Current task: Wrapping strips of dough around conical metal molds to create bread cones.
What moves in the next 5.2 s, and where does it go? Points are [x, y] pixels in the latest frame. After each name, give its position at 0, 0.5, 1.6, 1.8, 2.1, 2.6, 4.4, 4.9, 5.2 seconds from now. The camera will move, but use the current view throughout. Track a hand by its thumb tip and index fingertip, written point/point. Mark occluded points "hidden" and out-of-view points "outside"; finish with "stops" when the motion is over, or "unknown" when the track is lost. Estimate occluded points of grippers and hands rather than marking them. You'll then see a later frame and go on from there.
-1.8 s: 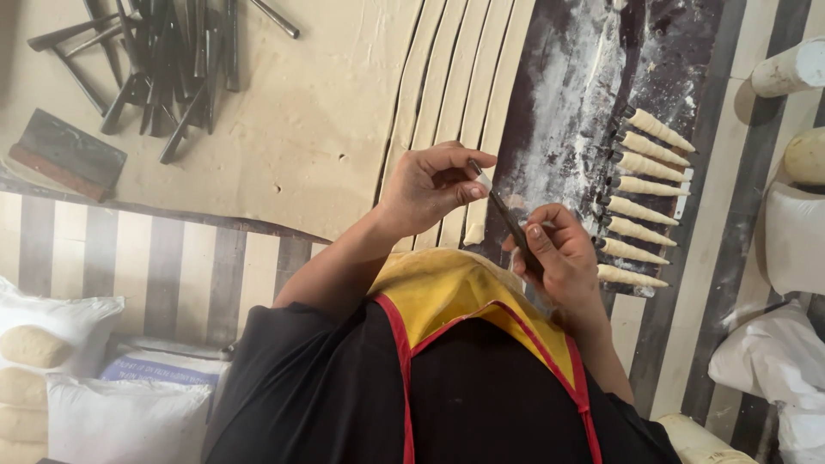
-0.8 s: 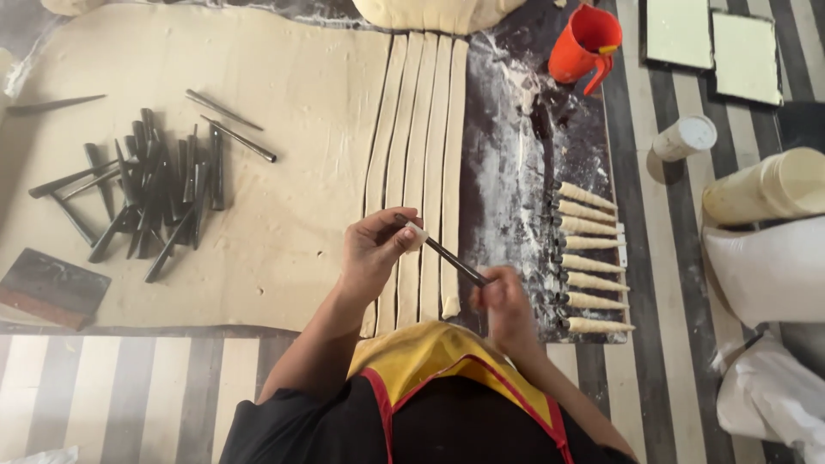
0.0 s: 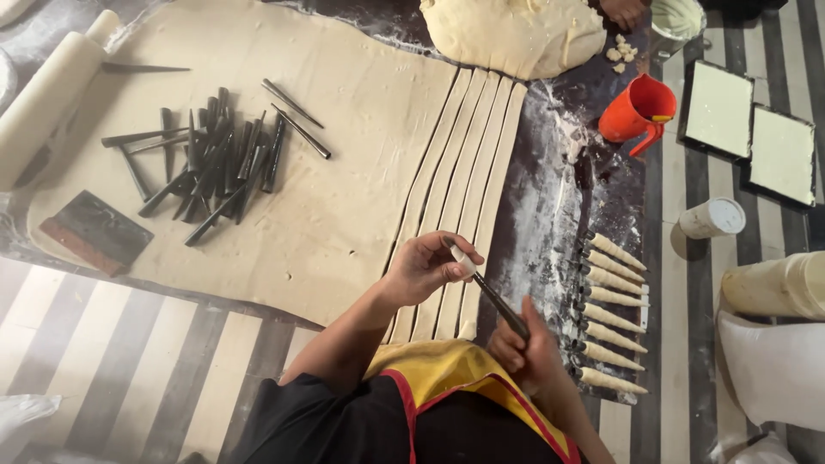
conical metal mold: [490, 293] [472, 281] [486, 289] [482, 280] [482, 287] [474, 280] [493, 241] [524, 233] [526, 225]
short dough strip: [463, 259] [450, 257] [464, 267] [468, 263] [466, 269] [466, 272] [492, 238] [524, 230] [525, 218]
long dough strip: [496, 193] [496, 193] [496, 193] [496, 193] [496, 193] [496, 193] hidden [459, 176] [476, 215]
left hand: [462, 265]/[469, 252] [458, 266]/[461, 250] [477, 282]/[479, 265] [477, 280]/[481, 264] [479, 286]/[484, 269] [477, 295]/[482, 270] unknown
right hand: [531, 305]/[512, 342] [517, 305]/[503, 317] [536, 305]/[516, 337] [524, 302]/[512, 321] [532, 305]/[511, 337] [528, 298]/[509, 331] [488, 250]/[486, 246] [513, 244]/[512, 240] [528, 233]/[524, 228]

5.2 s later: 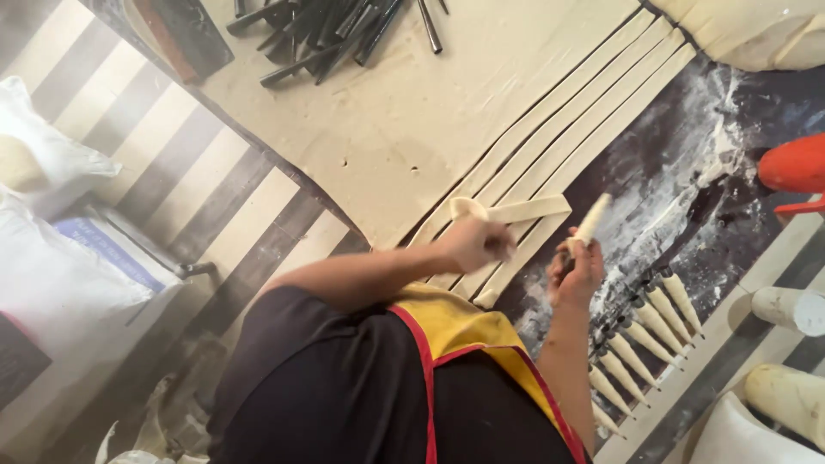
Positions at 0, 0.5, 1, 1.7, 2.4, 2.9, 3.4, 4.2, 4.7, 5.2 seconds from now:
conical metal mold: [586, 231] [545, 249] [556, 258] [534, 261] [527, 214] [525, 232] [531, 239] [544, 235] [535, 237] [541, 252]
short dough strip: [590, 223] [545, 242] [559, 252] [535, 255] [521, 197] [516, 214] [520, 223] [533, 212] [522, 211] [531, 226]
long dough strip: [539, 209] [522, 218] [524, 227] [543, 217] [559, 190] [568, 193] [577, 202] [578, 206] [569, 206] [572, 210]
left hand: [506, 258]/[510, 251] [535, 278]/[542, 275] [539, 286]/[542, 287] [534, 298]/[550, 267] [526, 245]/[536, 216] [521, 260]/[547, 217] [521, 267]/[544, 231] [520, 279]/[537, 242] [514, 284]/[535, 252] [520, 291]/[547, 255]
right hand: [583, 242]/[582, 232] [539, 270]/[542, 260] [549, 286]/[553, 275] [551, 284]/[538, 274] [555, 263]/[531, 278] [547, 280]/[530, 286] [551, 288]/[541, 282] [534, 286]/[541, 279] [533, 289]/[535, 287] [562, 290]/[515, 300]

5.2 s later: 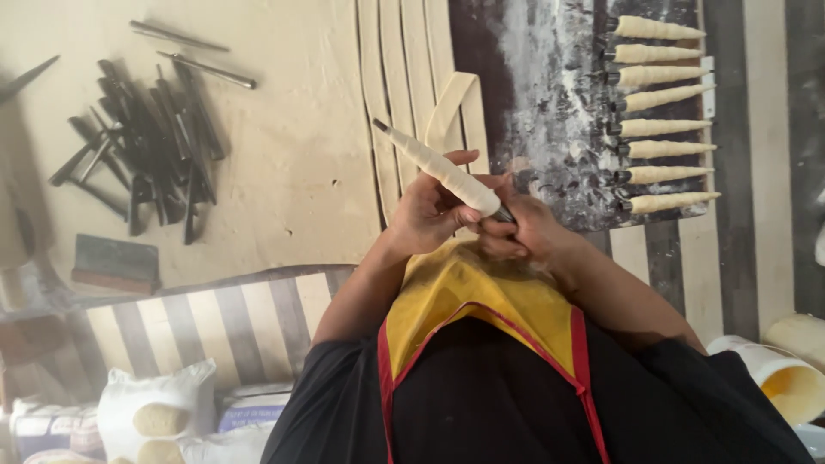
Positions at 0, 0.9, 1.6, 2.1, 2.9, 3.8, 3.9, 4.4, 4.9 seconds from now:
conical metal mold: [446, 173] [516, 164] [561, 152] [635, 56] outside stops
conical metal mold: hidden hidden hidden hidden hidden hidden [247, 102] [556, 61] [521, 95]
short dough strip: [425, 156] [536, 135] [643, 131] outside outside stops
long dough strip: [460, 88] [458, 82] [441, 65] [441, 65] [441, 65] [441, 65] [441, 65] [463, 25] [445, 19]
left hand: [475, 211]/[470, 156] [473, 202]/[472, 188] [515, 184]/[520, 176] [556, 118]/[550, 98] [539, 22]/[534, 11] [217, 138]/[210, 132] [262, 120]/[255, 113] [476, 110]/[485, 98] [423, 68]/[425, 64]
right hand: [518, 164]/[482, 219] [504, 202]/[497, 165] [545, 181]/[546, 152] [573, 108]/[592, 71] [511, 161]/[507, 151] [476, 129]/[481, 119] [467, 130]/[470, 117] [546, 102]/[546, 90] [525, 112]/[520, 106]

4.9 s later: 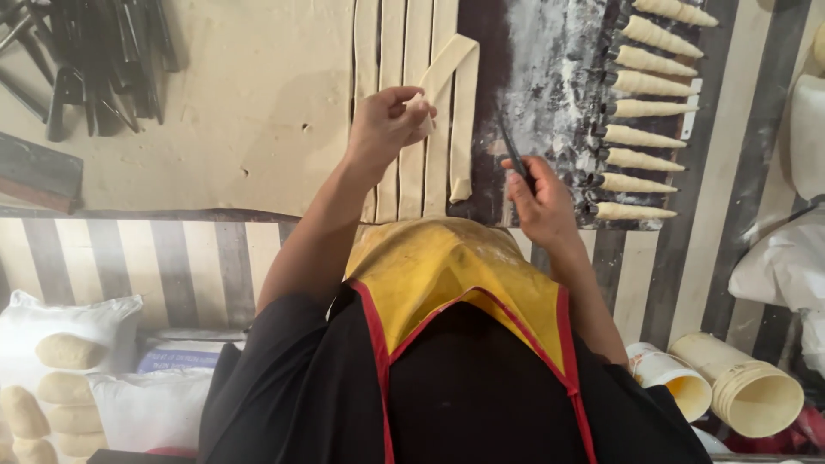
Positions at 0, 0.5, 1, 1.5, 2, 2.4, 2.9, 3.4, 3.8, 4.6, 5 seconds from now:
conical metal mold: [514, 155] [482, 179] [482, 202] [500, 193] [481, 177] [479, 177] [472, 182] [484, 193] [483, 211] [475, 211] [477, 203]
long dough strip: [456, 55] [431, 101] [454, 92] [456, 93] [458, 104] [457, 106] [443, 106] [441, 117] [465, 130] [491, 143] [492, 145]
left hand: [421, 100]/[424, 93] [429, 210]/[418, 204] [447, 176]/[430, 125] [459, 171]/[464, 140] [438, 164]/[446, 144] [434, 165]/[439, 139] [446, 175]/[460, 148] [460, 194]/[468, 164] [465, 215]/[474, 186] [467, 221]/[475, 194] [473, 220]/[482, 188]
right hand: [515, 174]/[511, 165] [486, 206]/[481, 185] [490, 223]/[490, 194] [501, 219]/[515, 193] [534, 216]/[518, 203] [546, 205]/[511, 204] [515, 230]/[520, 217] [544, 207]/[525, 253] [530, 232]/[531, 242] [524, 244]/[521, 228] [506, 246]/[506, 232]

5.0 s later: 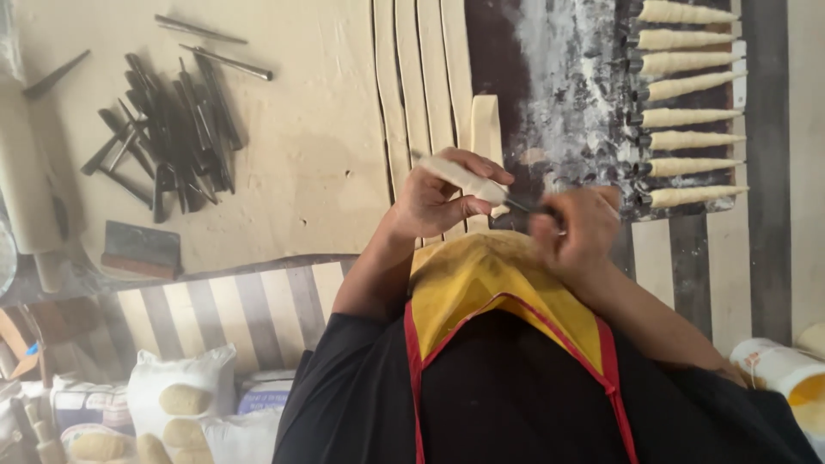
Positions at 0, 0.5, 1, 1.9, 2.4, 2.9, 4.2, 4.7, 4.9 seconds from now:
conical metal mold: [487, 191] [482, 179] [472, 182] [471, 167] [483, 152] [496, 148] [585, 135] [577, 85] [596, 58]
long dough strip: [486, 131] [483, 137] [482, 143] [494, 210] [497, 197] [501, 204] [477, 178] stops
left hand: [486, 208]/[488, 175] [490, 203]/[488, 161] [495, 213]/[498, 174] [500, 210]/[485, 139] [507, 202]/[476, 122] [505, 199]/[485, 128] [542, 195]/[540, 180] [540, 157]/[540, 159] [544, 140]/[542, 139]
right hand: [522, 227]/[527, 214] [556, 190]/[535, 223] [550, 199]/[533, 198] [544, 179]/[521, 215] [555, 167]/[509, 206] [552, 171]/[513, 203] [554, 190]/[569, 154] [576, 144]/[556, 122] [588, 139]/[571, 106]

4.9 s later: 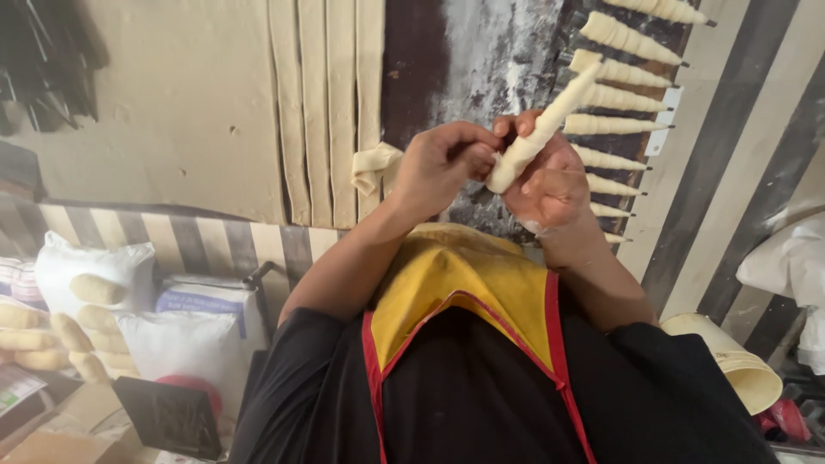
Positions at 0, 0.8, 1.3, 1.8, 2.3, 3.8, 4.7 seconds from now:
conical metal mold: [541, 130] outside outside stops
conical metal mold: outside outside outside hidden hidden [479, 108] [439, 159]
long dough strip: [374, 169] [374, 169] [374, 169] [374, 169] [374, 169] [393, 154] [311, 251]
left hand: [491, 156]/[492, 149] outside [476, 27]/[476, 8] [179, 76]/[180, 71] unknown
right hand: [529, 187]/[524, 135] [465, 153]/[475, 141] [501, 124]/[500, 122] [546, 101]/[553, 99] [515, 156]/[519, 149] [463, 148]/[468, 122] [398, 238]/[390, 211]

